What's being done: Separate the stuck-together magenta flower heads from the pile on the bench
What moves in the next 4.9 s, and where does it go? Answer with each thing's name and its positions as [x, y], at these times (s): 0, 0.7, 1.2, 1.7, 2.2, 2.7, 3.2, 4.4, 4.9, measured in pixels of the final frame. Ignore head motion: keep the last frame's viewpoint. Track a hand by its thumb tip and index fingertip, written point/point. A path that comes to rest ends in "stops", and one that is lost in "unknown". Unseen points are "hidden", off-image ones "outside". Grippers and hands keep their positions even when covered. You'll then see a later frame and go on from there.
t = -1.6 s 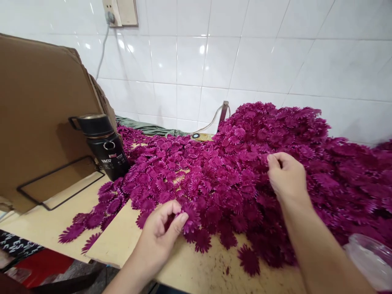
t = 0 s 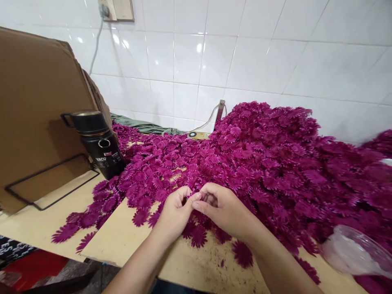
small stack of magenta flower heads: [197, 198] [181, 202] [197, 200] [185, 210] [195, 199] [197, 200] [191, 201] [194, 208] [197, 212]
magenta flower head: hidden hidden hidden hidden hidden hidden hidden [207, 184] [237, 159]
left hand: [201, 193]/[189, 206] [189, 198]/[181, 209] [201, 191]/[190, 208] [192, 198]/[182, 213] [202, 196]/[187, 210] [200, 202]/[195, 216] [196, 197]/[188, 209] [200, 205]/[193, 217] [202, 215]/[191, 230]
right hand: [196, 205]/[201, 208] [247, 166]/[252, 166] [197, 206]/[206, 215] [255, 161]/[256, 165] [200, 196]/[207, 200] [192, 202]/[205, 211] [214, 186]/[214, 190] [208, 183]/[211, 190] [238, 160]/[235, 166]

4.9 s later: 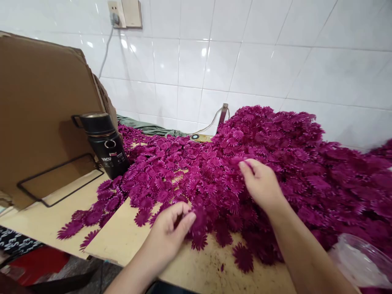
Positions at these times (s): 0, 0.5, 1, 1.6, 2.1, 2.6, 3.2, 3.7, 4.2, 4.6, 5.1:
small stack of magenta flower heads: [196, 216] [198, 201] [182, 203] [197, 205] [196, 202] [194, 205] [197, 204] hidden hidden hidden hidden
stuck-together magenta flower heads: hidden hidden hidden hidden hidden hidden hidden hidden [208, 192] [217, 189] [218, 189]
left hand: [201, 219]/[190, 234] [201, 192]/[193, 209] [190, 196]/[178, 214] [207, 204]/[195, 213] [202, 199]/[191, 212] [198, 204]/[193, 209] [202, 198]/[188, 208] [186, 194]/[170, 207] [199, 189]/[203, 196] [216, 192]/[219, 189] [213, 193]/[217, 192]
right hand: [237, 165]/[234, 171] [195, 206]/[198, 214] [246, 167]/[247, 173] [197, 210]/[198, 207] [201, 194]/[203, 198] [229, 182]/[228, 174] [198, 210]/[200, 198] [248, 172]/[251, 176] [212, 188]/[217, 188] [213, 187]/[213, 179] [215, 192]/[214, 178]

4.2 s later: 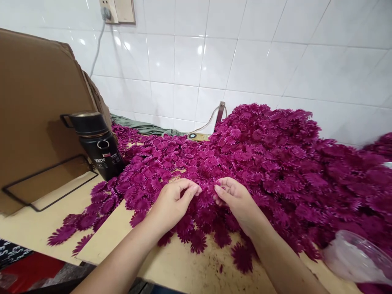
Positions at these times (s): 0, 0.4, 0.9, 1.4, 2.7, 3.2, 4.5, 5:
stuck-together magenta flower heads: [207, 190] [216, 188] [217, 187] [213, 186] hidden hidden hidden hidden
thick stack of magenta flower heads: hidden hidden hidden hidden hidden hidden [175, 149] [186, 148]
left hand: [197, 187]/[201, 195] [215, 191]/[218, 188] [212, 191]/[217, 190] [211, 187]/[211, 195] [183, 171]/[186, 163] [182, 166]/[182, 164] [172, 150]/[176, 147] [184, 152]/[191, 148]
right hand: [211, 186]/[216, 187] [212, 186]/[212, 177] [214, 190]/[213, 176] [213, 192]/[216, 184] [243, 192]/[238, 182] [249, 201]/[243, 196] [229, 196]/[223, 199] [223, 185]/[217, 185]

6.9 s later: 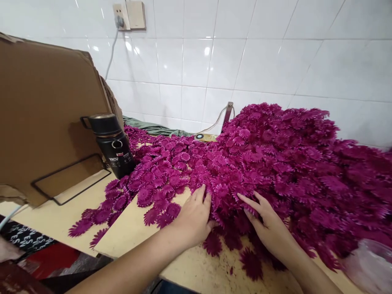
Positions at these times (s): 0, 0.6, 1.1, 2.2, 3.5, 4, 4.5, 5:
thick stack of magenta flower heads: [214, 214] [225, 223] [208, 214] [203, 213] hidden hidden hidden [206, 215]
handful of magenta flower heads: hidden hidden [215, 193] [226, 183] [341, 112] [335, 137] hidden hidden
left hand: [214, 223]/[209, 192] [222, 223]/[231, 212] [204, 214]/[210, 215] [195, 215]/[204, 209] unknown
right hand: [246, 209]/[236, 196] [231, 227]/[220, 222] [213, 229]/[223, 178] [225, 196]/[223, 161] [314, 125]/[321, 117] unknown

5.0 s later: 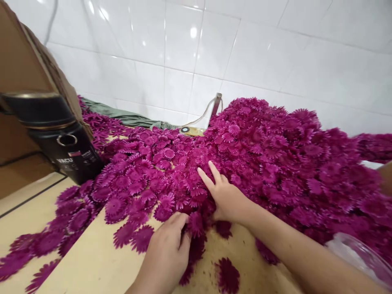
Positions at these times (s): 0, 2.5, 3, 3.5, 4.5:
thick stack of magenta flower heads: [195, 223] [199, 227] [193, 225] [183, 230] [204, 238]
handful of magenta flower heads: hidden hidden hidden [187, 180] [204, 188]
left hand: [183, 230]/[193, 225] [195, 231]/[192, 224] [186, 235]/[183, 227] [177, 232]/[179, 227] [196, 240]/[204, 239]

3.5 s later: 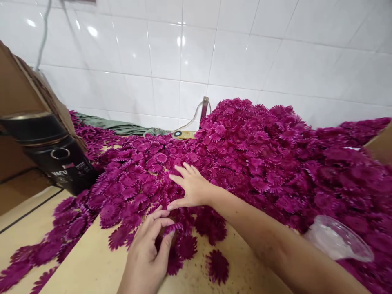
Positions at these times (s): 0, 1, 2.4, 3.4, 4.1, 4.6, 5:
thick stack of magenta flower heads: [175, 228] [195, 234] [209, 180] [158, 179] [156, 184] [154, 181] [147, 179]
handful of magenta flower heads: [178, 181] [197, 188] [228, 170] hidden hidden hidden hidden
left hand: [168, 230]/[171, 226] [187, 236]/[195, 235] [207, 185]/[211, 187] [155, 184]/[156, 184] [155, 185]/[155, 185] [154, 180]/[156, 180] [147, 180]/[149, 180]
right hand: [168, 213]/[169, 175] [212, 192]/[199, 184] [226, 167]/[224, 163] [217, 182]/[212, 178] unknown

